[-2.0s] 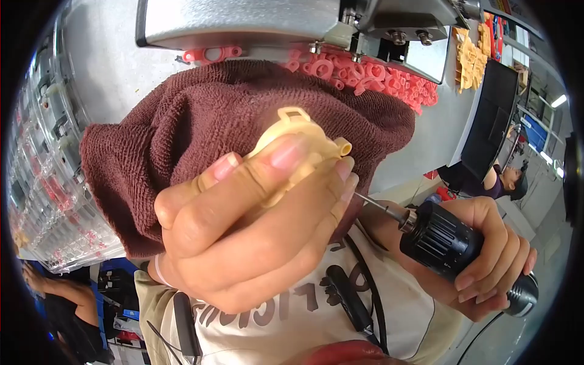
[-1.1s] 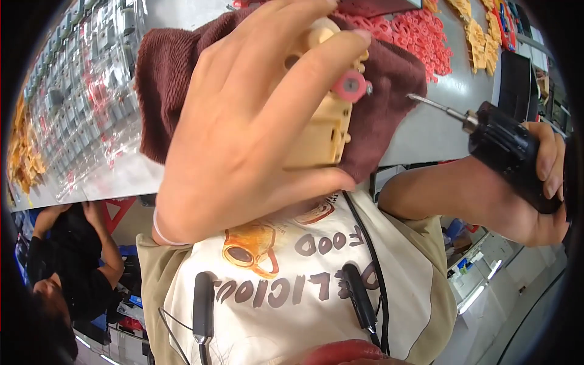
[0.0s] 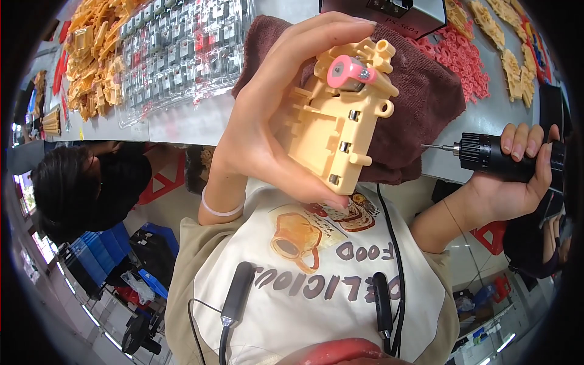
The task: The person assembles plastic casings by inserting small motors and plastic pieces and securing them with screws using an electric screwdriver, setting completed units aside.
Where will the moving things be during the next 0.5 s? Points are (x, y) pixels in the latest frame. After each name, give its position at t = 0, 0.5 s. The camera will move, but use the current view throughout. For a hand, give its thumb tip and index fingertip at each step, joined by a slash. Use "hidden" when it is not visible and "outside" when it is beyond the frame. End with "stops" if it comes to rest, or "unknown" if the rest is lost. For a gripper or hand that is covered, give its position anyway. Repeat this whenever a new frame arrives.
yellow plastic casing with pink motor cap: (338, 117) (370, 105)
left hand: (334, 220)/(345, 19) (385, 202)/(397, 42)

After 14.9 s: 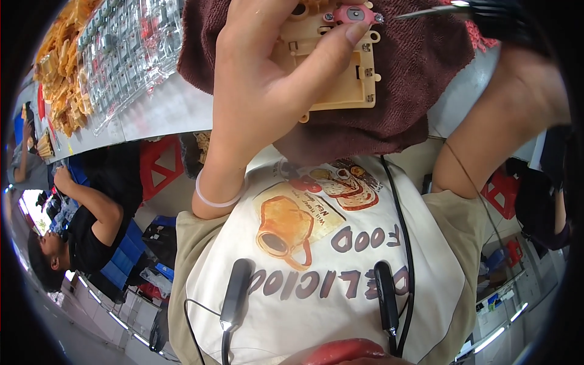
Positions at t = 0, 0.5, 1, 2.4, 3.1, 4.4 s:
yellow plastic casing with pink motor cap: (330, 55) (336, 54) (281, 60) (334, 64) (364, 45) (364, 50)
black electric screwdriver: hidden (528, 94) (517, 74) hidden hidden hidden
left hand: (362, 19)/outside (349, 119)/outside (331, 202)/outside (287, 245)/(257, 11) (315, 216)/(288, 16) (340, 191)/(307, 17)

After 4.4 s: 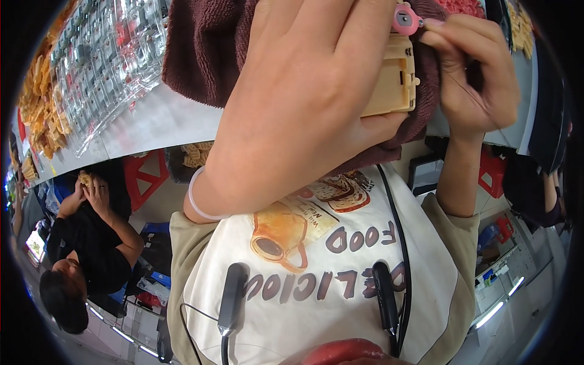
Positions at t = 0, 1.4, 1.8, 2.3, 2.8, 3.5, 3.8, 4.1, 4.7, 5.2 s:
yellow plastic casing with pink motor cap: (392, 62) (382, 66) (131, 77) hidden hidden hidden hidden hidden hidden hidden
black electric screwdriver: hidden (501, 56) (501, 56) (501, 56) (496, 44) hidden hidden hidden hidden (530, 62)
maroon towel: (315, 59) (315, 59) (315, 59) (315, 59) (315, 59) (333, 58) (337, 75) (329, 48) (316, 33) (328, 47)
left hand: (364, 209)/(320, 16) (402, 149)/outside unknown
right hand: (439, 28)/(447, 16) (496, 61)/(520, 51) (441, 70)/(441, 46) (484, 66)/(487, 41) (489, 82)/(502, 73) unknown

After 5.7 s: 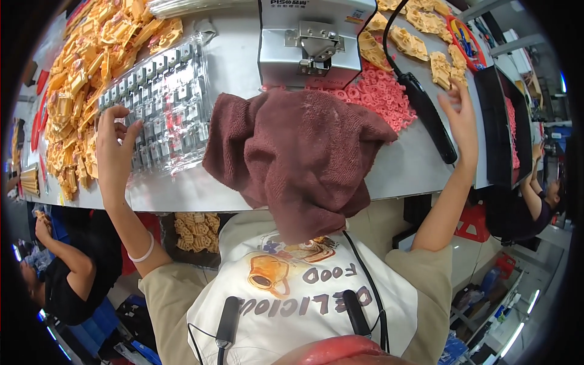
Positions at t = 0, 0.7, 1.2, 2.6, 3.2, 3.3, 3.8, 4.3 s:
small gray motor: hidden (124, 131) (280, 187) (317, 116) (333, 121) (331, 115) (326, 117) (322, 119)
yellow plastic casing: hidden (428, 44) (345, 124) (312, 142) stops
left hand: (136, 122)/(126, 111) (124, 140)/(112, 128) (273, 197)/(284, 176) (347, 129)/(329, 87) (329, 124)/(333, 97) (327, 123)/(328, 99) (323, 124)/(332, 108) (318, 131)/(324, 112)
right hand: (438, 94)/(449, 78) (421, 51)/(431, 33) (357, 122)/(371, 75) (407, 140)/(414, 125) (413, 140)/(422, 127) (414, 139)/(422, 126) (426, 112)/(428, 105) (406, 106)/(411, 106)

